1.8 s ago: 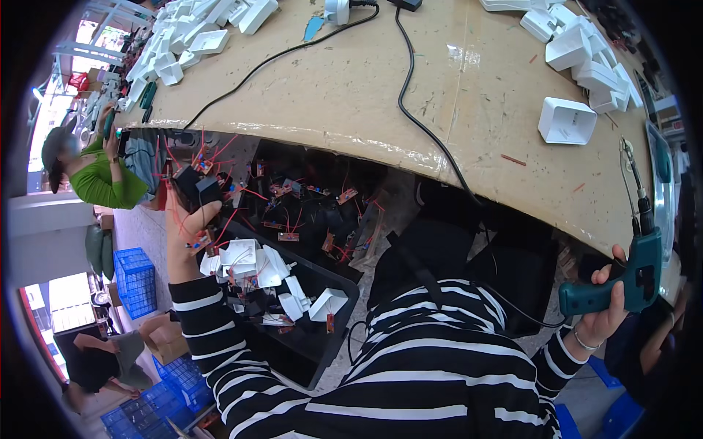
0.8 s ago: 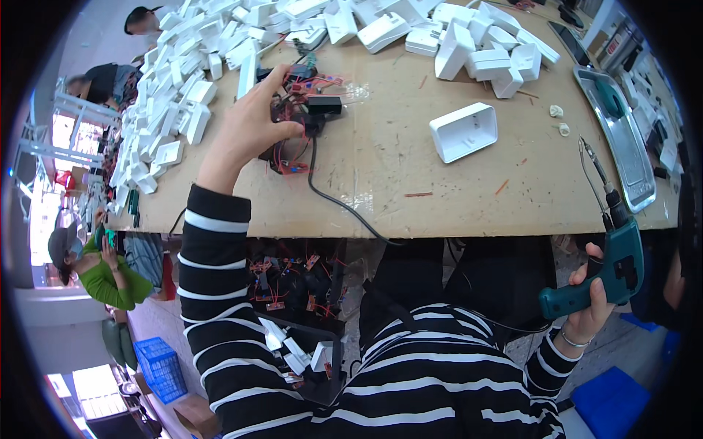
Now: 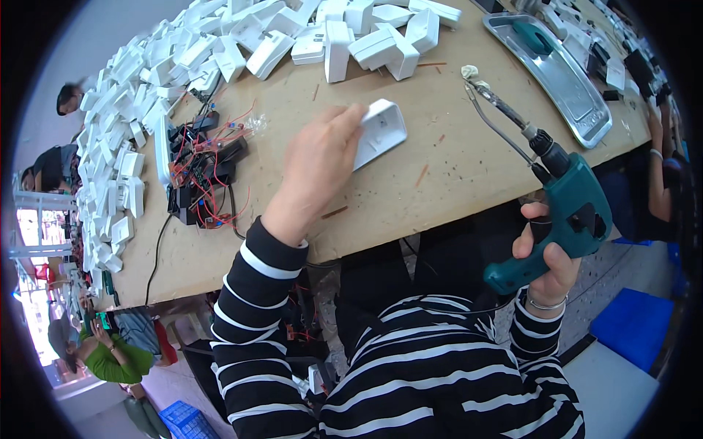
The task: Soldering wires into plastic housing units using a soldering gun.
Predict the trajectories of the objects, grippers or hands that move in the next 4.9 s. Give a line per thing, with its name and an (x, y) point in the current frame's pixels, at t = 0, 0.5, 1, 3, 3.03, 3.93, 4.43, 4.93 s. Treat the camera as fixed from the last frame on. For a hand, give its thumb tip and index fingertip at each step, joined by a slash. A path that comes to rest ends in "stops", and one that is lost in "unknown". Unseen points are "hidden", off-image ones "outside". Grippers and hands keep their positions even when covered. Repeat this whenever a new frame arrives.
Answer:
green soldering gun: (576, 209) (574, 203) (573, 205) (529, 181) (527, 182) (505, 186) (490, 218) (487, 240)
black module with circuit board and red wires: hidden hidden hidden (307, 203) (309, 201) (324, 207) stops
left hand: (359, 133)/(364, 114) (374, 147)/(374, 119) (210, 154)/(218, 128) (383, 199)/(387, 191) (385, 201)/(388, 194) (397, 229)/(397, 223) (402, 239)/(401, 234) (407, 239)/(404, 235)
right hand: (550, 246)/(551, 185) (551, 242)/(551, 185) (550, 241)/(552, 188) (486, 224)/(500, 164) (481, 224)/(496, 165) (441, 218)/(456, 177) (430, 231)/(454, 169) (426, 243)/(447, 183)

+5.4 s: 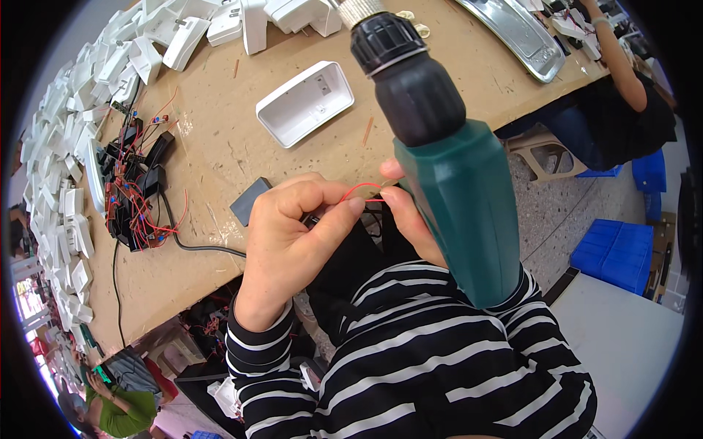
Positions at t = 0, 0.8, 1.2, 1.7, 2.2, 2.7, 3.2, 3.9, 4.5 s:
green soldering gun: (459, 198) (472, 133) (492, 126) (532, 142) (515, 197) (489, 186) (480, 163) (469, 146) (466, 143)
black module with circuit board and red wires: (250, 201) (248, 199) (244, 196) (242, 190) stops
left hand: (355, 205)/(353, 201) (350, 205)/(348, 200) (342, 187)/(339, 184) (325, 155)/(320, 148) (309, 112)/(302, 108) stops
right hand: (391, 214)/(400, 144) (397, 183)/(399, 124) (413, 181)/(426, 111) (468, 177)/(492, 109) (477, 243)/(485, 180) (454, 231)/(459, 174) (450, 220)/(449, 153) (444, 202)/(443, 141) (444, 207)/(443, 154)

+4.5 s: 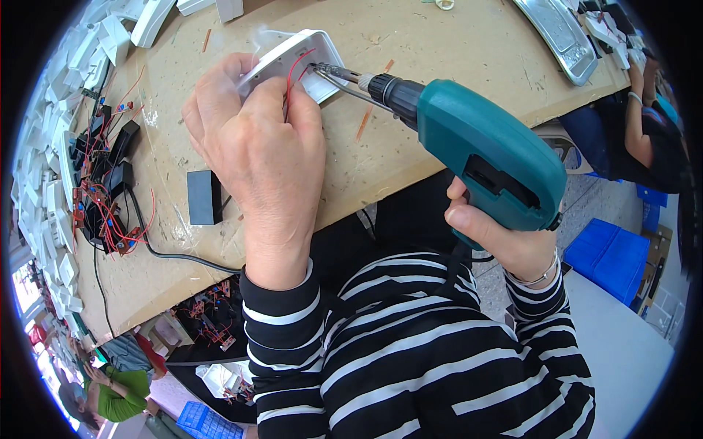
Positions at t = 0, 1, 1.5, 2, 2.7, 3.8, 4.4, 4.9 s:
green soldering gun: (488, 151) (490, 155) (489, 155) (499, 163) (547, 181) (516, 187) (500, 173) (485, 157)
left hand: (286, 91)/(282, 90) (286, 91)/(282, 93) (287, 89)/(283, 91) (286, 89)/(283, 90) (290, 85)/(285, 68) (285, 82)/(282, 84) stops
right hand: (449, 225)/(457, 162) (448, 233)/(458, 145) (446, 228)/(455, 147) (455, 233)/(466, 147) (491, 249)/(514, 147) (470, 245)/(481, 172) (456, 233)/(462, 160) (446, 211)/(453, 169)

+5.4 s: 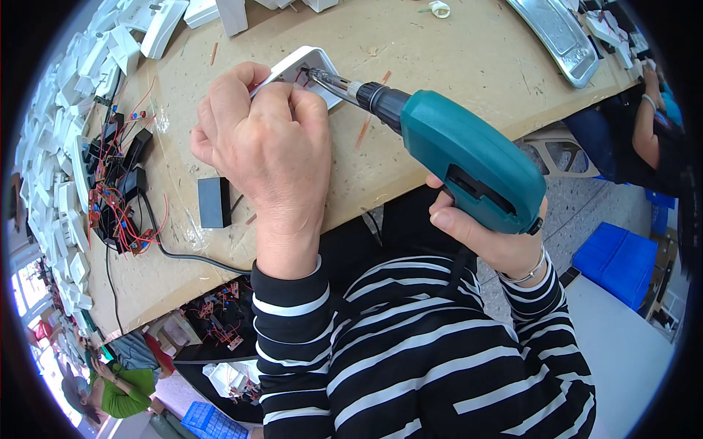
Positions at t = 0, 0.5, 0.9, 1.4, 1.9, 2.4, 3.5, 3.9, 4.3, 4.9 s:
green soldering gun: (470, 159) (467, 162) (472, 163) (474, 166) (468, 167) (465, 175) (468, 179) (507, 189) (528, 180) (586, 151)
white plastic housing: (297, 82) (297, 82) (299, 82) (299, 82) (299, 82) (299, 82) (300, 82) (301, 80) (303, 85) (162, 107)
black module with circuit board and red wires: (214, 202) (214, 203) (215, 203) (214, 202) (214, 203) (214, 202) (214, 203) (213, 201) (221, 199) (177, 191)
left hand: (290, 94)/(290, 94) (292, 94)/(289, 94) (293, 93)/(289, 95) (291, 93)/(289, 95) (293, 93)/(290, 97) (292, 91)/(287, 94) (293, 93)/(288, 95) (292, 91)/(287, 94) (301, 100)/(285, 90) (175, 164)/(130, 137)
right hand: (432, 218)/(442, 167) (430, 221)/(445, 152) (430, 225)/(444, 159) (432, 227)/(443, 163) (430, 226)/(443, 157) (432, 226)/(447, 154) (432, 228)/(447, 159) (450, 236)/(468, 169) (474, 237)/(493, 154) (554, 185)/(560, 127)

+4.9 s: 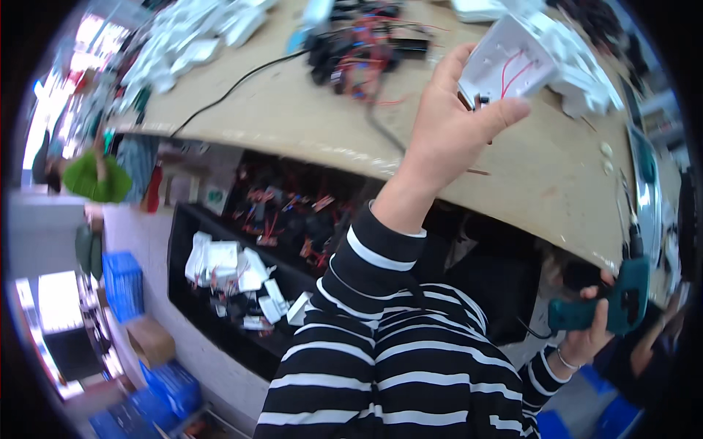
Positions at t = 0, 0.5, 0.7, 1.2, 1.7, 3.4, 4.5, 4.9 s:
green soldering gun: (626, 294) (637, 267) (637, 268) (629, 283) (623, 286) (627, 283) (580, 216) (587, 218)
white plastic housing: (506, 66) (202, 245) (196, 257) hidden hidden hidden hidden hidden
white plastic housing: (564, 85) (564, 85) (564, 85) (564, 85) (536, 107) (533, 141) stops
black module with circuit board and red wires: hidden hidden hidden hidden hidden outside (479, 152) (477, 151)
left hand: (514, 103)/(485, 50) (206, 263)/(193, 239) (199, 273)/(175, 257) (541, 65)/(531, 49) (530, 145)/(529, 147) outside (521, 212)/(534, 204) (519, 213)/(533, 206)
right hand: (601, 302)/(620, 275) (614, 279)/(629, 247) (614, 281)/(632, 246) (606, 289)/(622, 262) (603, 292)/(617, 266) (601, 294)/(619, 260) (538, 225)/(582, 197) (539, 220)/(560, 202)

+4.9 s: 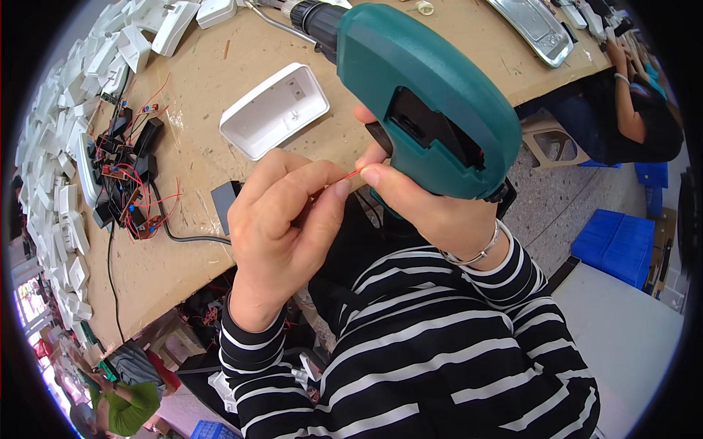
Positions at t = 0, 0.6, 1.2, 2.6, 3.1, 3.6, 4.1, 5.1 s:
green soldering gun: (426, 101) (439, 91) (442, 86) (469, 181) (462, 167) stops
white plastic housing: (274, 112) (274, 112) (274, 112) (284, 98) stops
black module with circuit board and red wires: (227, 205) (221, 202) (215, 194) (202, 202) stops
left hand: (339, 187)/(339, 173) (329, 171)/(323, 171) (313, 171)/(310, 164) (279, 115)/(278, 107) unknown
right hand: (370, 166)/(373, 125) (384, 163)/(386, 94) (384, 156)/(389, 94) (433, 246)/(433, 169) (425, 234)/(423, 167) (424, 227)/(429, 192) (428, 231)/(429, 198) (425, 236)/(424, 175)

